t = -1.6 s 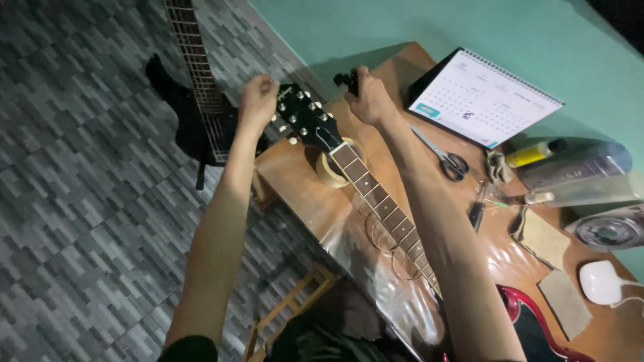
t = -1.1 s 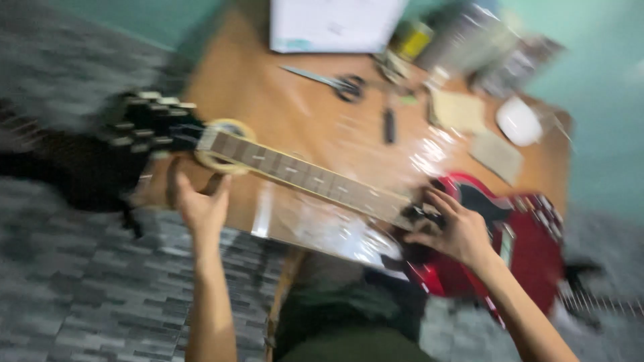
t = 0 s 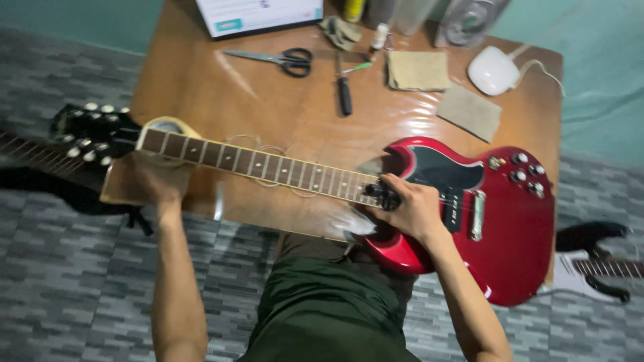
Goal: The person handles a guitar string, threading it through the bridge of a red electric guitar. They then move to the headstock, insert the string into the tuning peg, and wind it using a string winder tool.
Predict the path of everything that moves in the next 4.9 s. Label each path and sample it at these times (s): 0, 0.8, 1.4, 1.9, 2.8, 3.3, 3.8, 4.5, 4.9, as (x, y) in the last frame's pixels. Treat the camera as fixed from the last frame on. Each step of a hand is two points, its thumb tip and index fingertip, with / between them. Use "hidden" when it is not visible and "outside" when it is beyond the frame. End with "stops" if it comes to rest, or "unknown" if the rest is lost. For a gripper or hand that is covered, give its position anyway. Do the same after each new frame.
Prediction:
red electric guitar: (327, 181) (360, 174) (355, 173) stops
black string winder: (382, 195) (391, 194) (214, 217) (227, 226) (81, 83) (107, 96) (94, 87) (106, 72) (119, 89)
roll of masking tape: (169, 141) (179, 149) stops
left hand: (196, 150)/(160, 147) (201, 176)/(140, 158) (203, 215)/(234, 199) (183, 219)/(207, 202) (73, 90)/(72, 82) (59, 112)/(62, 108) (95, 94)/(91, 91) (106, 97)/(97, 93) (63, 91)/(77, 104)
right hand: (371, 205)/(381, 178) (378, 210)/(389, 176) (238, 255)/(216, 221) (238, 237)/(222, 218) (88, 86)/(106, 85) (109, 99)/(120, 100) (102, 95)/(111, 94) (76, 75)/(105, 58) (97, 83)/(114, 78)

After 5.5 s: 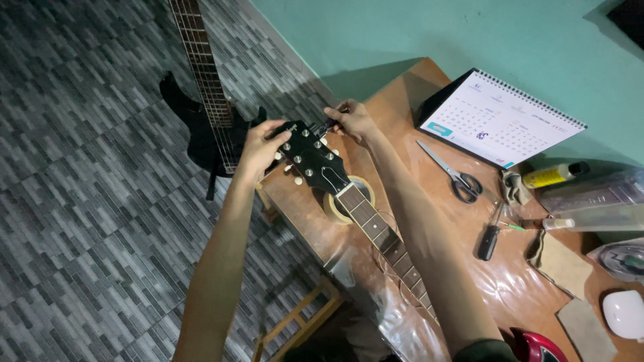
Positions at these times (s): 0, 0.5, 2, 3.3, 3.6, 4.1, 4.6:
black string winder: (328, 124) (331, 129) (325, 113) (332, 118) (324, 109) (330, 119) (328, 123)
right hand: (323, 112)/(332, 114) (324, 119)/(334, 120) (314, 106)/(326, 107) (321, 111)/(332, 109) (310, 98)/(324, 99) (326, 108)/(332, 109) (325, 114)/(332, 113)

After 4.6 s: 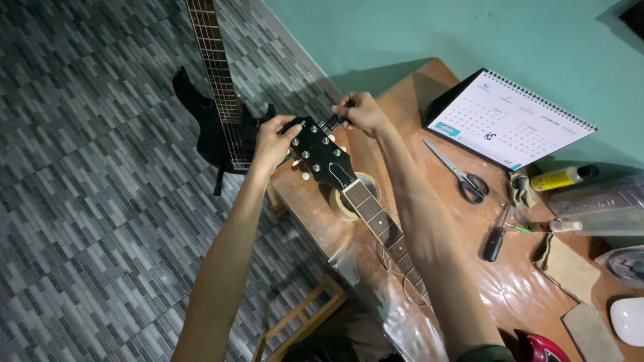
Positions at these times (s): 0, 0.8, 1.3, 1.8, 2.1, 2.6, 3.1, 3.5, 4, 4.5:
black string winder: (335, 120) (333, 110) (329, 106) (334, 116) (332, 109) (332, 108) (349, 106) (344, 120) (342, 127) (343, 127)
right hand: (333, 111)/(339, 111) (328, 109)/(331, 98) (326, 107)/(327, 98) (329, 114)/(331, 106) (328, 107)/(331, 99) (323, 107)/(332, 97) (332, 112)/(349, 96) (329, 127)/(343, 112) (335, 132)/(339, 123) (340, 128)/(339, 120)

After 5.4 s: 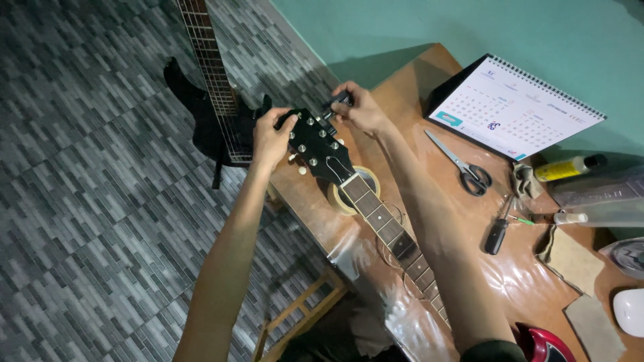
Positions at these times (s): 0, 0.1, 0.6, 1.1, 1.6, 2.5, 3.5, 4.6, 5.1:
black string winder: (334, 107) (342, 119) (347, 122) (348, 124) (349, 122) (347, 122) (346, 120) (338, 113) (345, 126)
left hand: (295, 116)/(290, 110) (296, 116)/(290, 110) (295, 116)/(290, 109) (308, 128)/(321, 126) (303, 132)/(318, 130) (315, 130)/(324, 125) (302, 130)/(317, 130) stops
right hand: (332, 110)/(332, 98) (335, 120)/(335, 110) (343, 125)/(342, 116) (344, 129)/(345, 119) (347, 122)/(346, 112) (344, 123)/(346, 114) (344, 122)/(344, 117) (336, 110)/(340, 103) (342, 126)/(344, 120)

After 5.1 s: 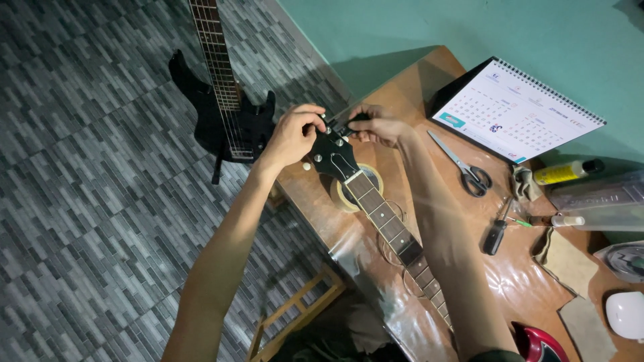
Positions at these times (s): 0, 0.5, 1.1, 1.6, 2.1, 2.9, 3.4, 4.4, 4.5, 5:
black string winder: (349, 124) (352, 123) (347, 107) (344, 119) (345, 123) (346, 124) (349, 117) (343, 108) (343, 118) (341, 114)
right hand: (346, 124)/(348, 118) (346, 122)/(349, 116) (342, 109)/(345, 104) (342, 116)/(347, 112) (347, 120)/(346, 117) (345, 126)/(345, 119) (349, 119)/(348, 110) (342, 108)/(343, 101) (340, 119)/(343, 112) (337, 116)/(340, 109)

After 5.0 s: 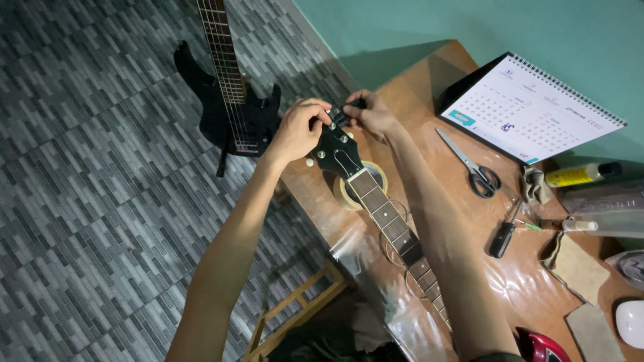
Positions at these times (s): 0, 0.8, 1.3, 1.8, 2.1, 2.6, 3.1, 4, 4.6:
black string winder: (348, 110) (359, 121) (363, 107) (350, 122) (343, 121) (367, 152) (371, 153) (370, 147) (361, 111)
left hand: (319, 122)/(327, 124) (340, 124)/(346, 118) (335, 125)/(343, 120) (329, 128)/(333, 124) (329, 126)/(332, 123) (332, 125)/(335, 120) (333, 125)/(334, 121) (338, 129)/(336, 128) (313, 131)/(315, 130)
right hand: (344, 112)/(347, 104) (353, 122)/(355, 117) (361, 107)/(361, 88) (338, 135)/(344, 130) (338, 128)/(338, 125) (345, 129)/(342, 123) (345, 131)/(341, 125) (354, 123)/(348, 113) (367, 95)/(379, 84)

